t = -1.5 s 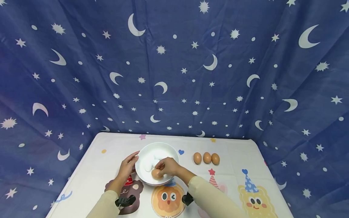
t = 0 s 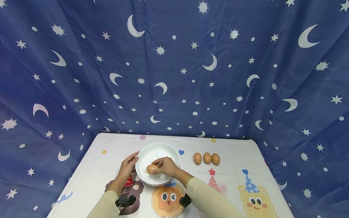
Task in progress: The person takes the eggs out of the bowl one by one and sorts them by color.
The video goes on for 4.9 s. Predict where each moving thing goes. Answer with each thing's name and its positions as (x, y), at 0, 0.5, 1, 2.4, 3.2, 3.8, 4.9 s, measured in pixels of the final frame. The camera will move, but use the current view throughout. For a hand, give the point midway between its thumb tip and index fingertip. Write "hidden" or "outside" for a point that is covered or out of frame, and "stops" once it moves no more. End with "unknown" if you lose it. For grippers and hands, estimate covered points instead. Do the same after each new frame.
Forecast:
brown egg: (152, 169) (158, 168) (174, 170) (225, 160) (228, 159) (227, 160) (225, 160)
right hand: (151, 168) (157, 167) (174, 168) (225, 158) (228, 158) (227, 159) (229, 152)

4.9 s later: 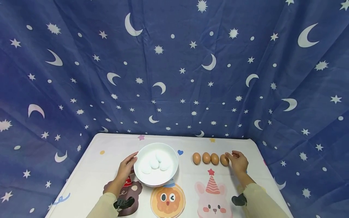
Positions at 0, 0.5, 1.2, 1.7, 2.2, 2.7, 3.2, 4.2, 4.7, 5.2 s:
white egg: (146, 169) (146, 169) (146, 169) (146, 169) (146, 169) (148, 169) (148, 169) (148, 170) (150, 169) (157, 172)
right hand: (229, 152) (195, 144) (154, 157) (145, 165) (144, 168) (145, 169) (146, 168) (144, 170) (149, 170) (156, 171)

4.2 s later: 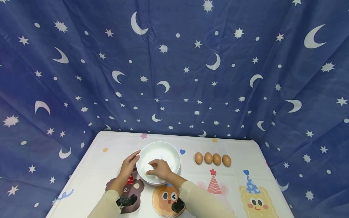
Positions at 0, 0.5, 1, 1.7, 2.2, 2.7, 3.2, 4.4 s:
white egg: (150, 168) (153, 168) (160, 170) (175, 173) (189, 173) (198, 172) stops
right hand: (147, 169) (151, 168) (159, 169) (175, 170) (188, 171) (197, 170) stops

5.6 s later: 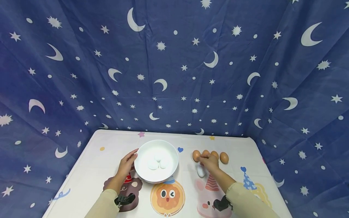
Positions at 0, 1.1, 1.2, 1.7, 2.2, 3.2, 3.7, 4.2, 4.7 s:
white egg: (163, 164) (163, 164) (163, 164) (161, 165) (162, 160) (160, 160) (159, 159) (162, 162) (175, 167)
right hand: (198, 157) (165, 154) (165, 155) (164, 158) (161, 161) (158, 160) (157, 160) (161, 162) (174, 166)

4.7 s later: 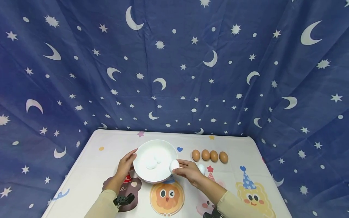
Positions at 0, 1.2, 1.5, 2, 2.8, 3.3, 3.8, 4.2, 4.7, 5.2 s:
white egg: (174, 167) (211, 166) (212, 169) stops
right hand: (173, 166) (211, 165) (212, 167) (210, 169) (209, 169) (211, 167) (213, 155) (185, 145) (162, 150) (158, 151)

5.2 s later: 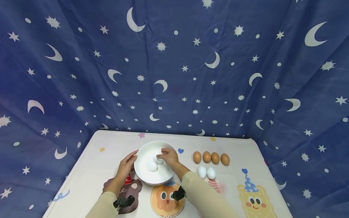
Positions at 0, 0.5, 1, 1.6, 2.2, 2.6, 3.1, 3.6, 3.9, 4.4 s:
white egg: (159, 160) (159, 160) (159, 160) (159, 160) (159, 157) (161, 159) (168, 163) (184, 167) (195, 166) (211, 166)
right hand: (159, 153) (157, 156) (157, 157) (157, 158) (158, 155) (160, 157) (168, 161) (184, 165) (195, 164) (211, 163)

